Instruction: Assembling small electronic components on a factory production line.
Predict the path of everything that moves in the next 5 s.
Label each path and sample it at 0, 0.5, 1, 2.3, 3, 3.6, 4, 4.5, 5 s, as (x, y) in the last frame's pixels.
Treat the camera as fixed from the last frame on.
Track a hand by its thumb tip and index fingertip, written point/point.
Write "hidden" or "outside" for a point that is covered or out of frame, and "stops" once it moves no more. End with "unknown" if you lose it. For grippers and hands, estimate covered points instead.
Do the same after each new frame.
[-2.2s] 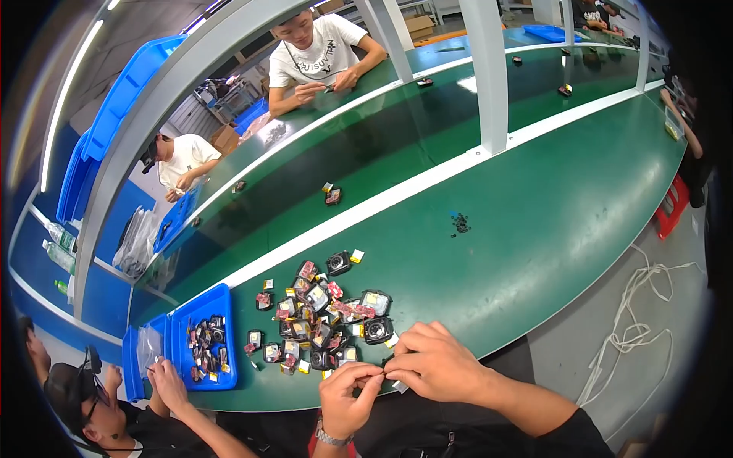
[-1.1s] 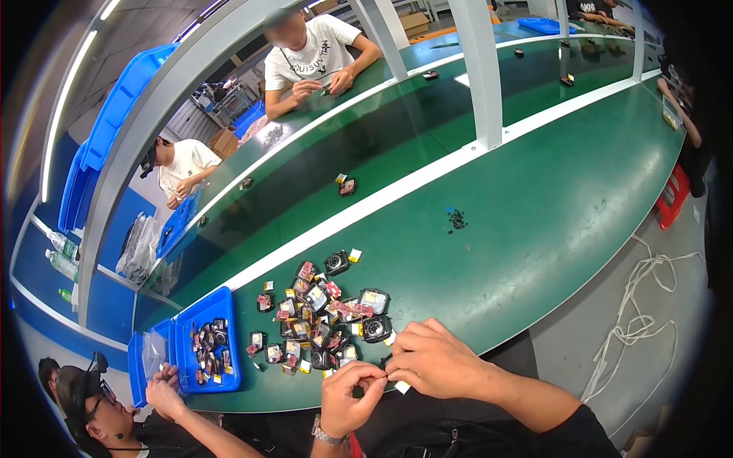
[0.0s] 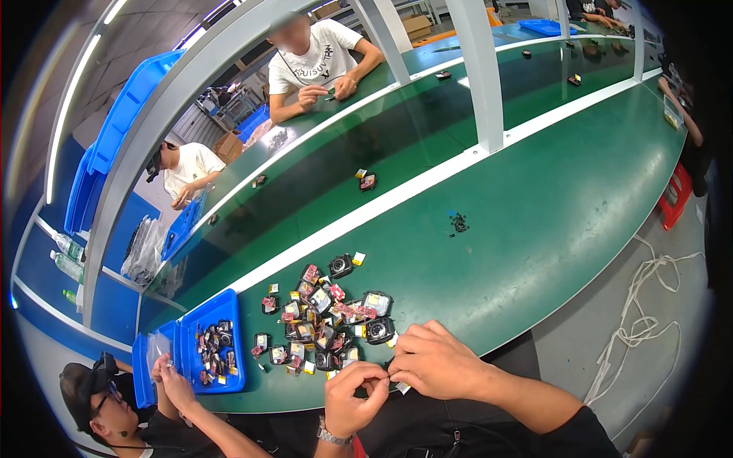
black mini camera housing with red circuit board: (389, 368) (390, 367) (389, 367) (389, 369) (394, 367) (410, 361) (414, 361) (388, 363) (375, 367)
left hand: (384, 378)/(384, 373) (385, 379)/(384, 375) (384, 377)/(382, 373) (383, 377)/(382, 374) (384, 376)/(379, 363) (404, 360)/(398, 355) (398, 353)/(395, 348) (376, 358)/(383, 345) (374, 366)/(363, 349)
right hand: (396, 381)/(397, 374) (396, 380)/(398, 375) (396, 379)/(397, 373) (393, 380)/(394, 373) (409, 384)/(404, 377) (420, 380)/(416, 363) (434, 376)/(430, 354) (414, 357)/(415, 345) (389, 376)/(386, 368)

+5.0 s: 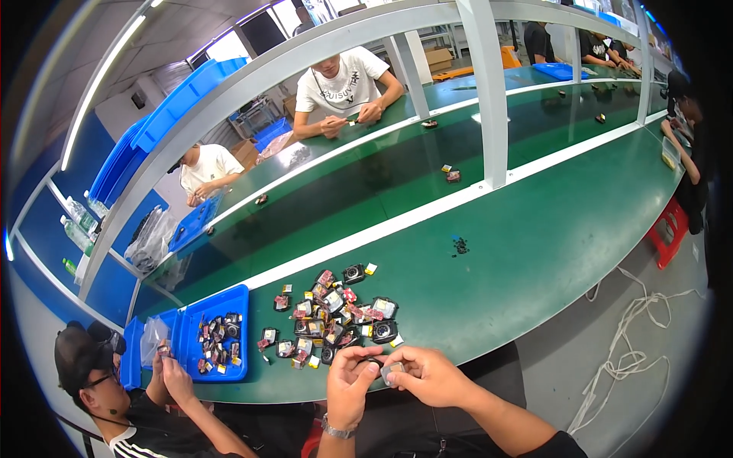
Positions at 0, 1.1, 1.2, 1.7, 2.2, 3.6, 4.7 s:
black mini camera housing with red circuit board: (376, 365) (377, 384) (379, 384) (389, 380) (389, 385) (388, 390) (401, 387)
left hand: (375, 365)/(366, 349) (363, 397)/(358, 366) (364, 397)/(359, 365) (376, 394)/(372, 363) (382, 395)/(376, 367) (384, 390)/(379, 381) (391, 396)/(392, 379)
right hand: (388, 374)/(386, 368) (382, 397)/(379, 381) (386, 399)/(381, 384) (406, 385)/(400, 364) (393, 400)/(389, 379) (399, 389)/(392, 382) (404, 382)/(400, 376)

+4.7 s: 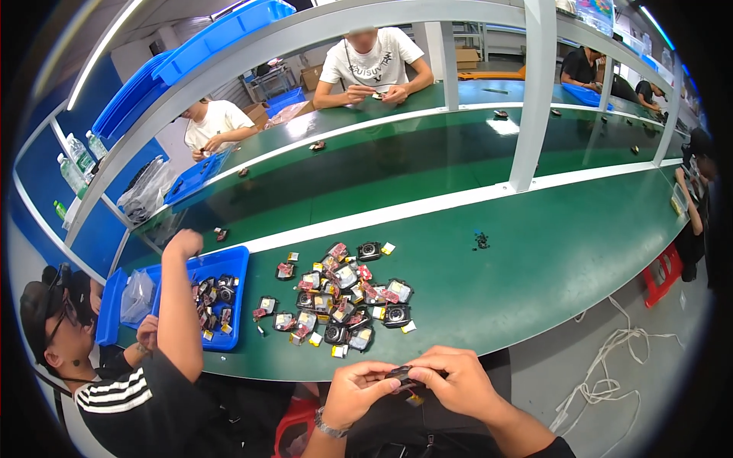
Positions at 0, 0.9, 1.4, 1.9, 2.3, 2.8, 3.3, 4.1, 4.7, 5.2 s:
black mini camera housing with red circuit board: (407, 376) (405, 377) (405, 377) (408, 379) (408, 381) (408, 381) (407, 383) (410, 383) (413, 384) (412, 391)
left hand: (394, 384)/(396, 366) (396, 381)/(397, 358) (394, 384)/(393, 365) (393, 389)/(398, 375) (393, 390)/(397, 380) (393, 390)/(400, 383) (397, 393)/(397, 385) (393, 391)/(397, 376) (394, 392)/(396, 378) (374, 385)/(374, 372)
right hand: (413, 370)/(409, 364) (425, 386)/(416, 381) (413, 392)/(408, 383) (411, 387)/(411, 380) (410, 390)/(409, 382) (412, 387)/(410, 380) (412, 388)/(406, 382) (410, 396)/(410, 389) (408, 398)/(407, 389) (394, 402)/(393, 394)

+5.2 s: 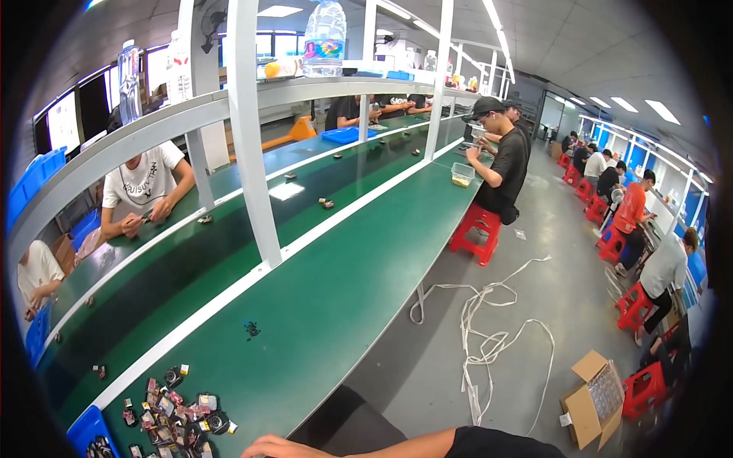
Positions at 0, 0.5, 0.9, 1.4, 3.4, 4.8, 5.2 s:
black mini camera housing with red circuit board: outside outside outside outside (178, 296) (183, 289) (183, 289)
left hand: outside outside outside outside (177, 290)/(172, 287) (249, 367)/(247, 358) (255, 332)/(254, 328)
right hand: outside outside outside outside (278, 393)/(276, 388) (295, 350)/(289, 346) (297, 346)/(292, 342)

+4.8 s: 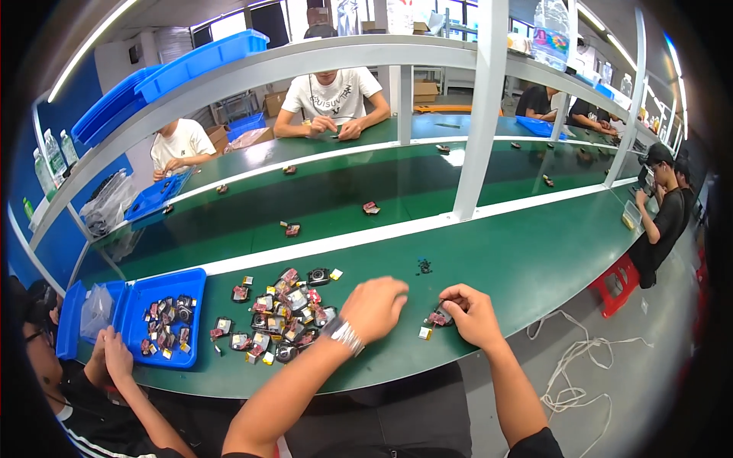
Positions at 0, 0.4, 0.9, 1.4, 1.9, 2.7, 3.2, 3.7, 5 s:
black mini camera housing with red circuit board: (442, 316) (445, 315) (442, 320) (373, 360) (409, 326) (394, 336) (390, 340) stops
left hand: (400, 302)/(401, 294) (413, 274)/(413, 270) (385, 328)/(381, 330) (343, 399)/(333, 393) (346, 374)/(341, 368) (368, 366)/(366, 357) (365, 363)/(356, 342) (362, 368)/(355, 346) (368, 373)/(364, 350)
right hand: (446, 305)/(442, 300) (449, 303)/(446, 298) (445, 309)/(443, 302) (370, 352)/(362, 345) (408, 320)/(403, 310) (393, 353)/(390, 344) (388, 362)/(384, 352) (390, 362)/(386, 355) (393, 363)/(385, 361)

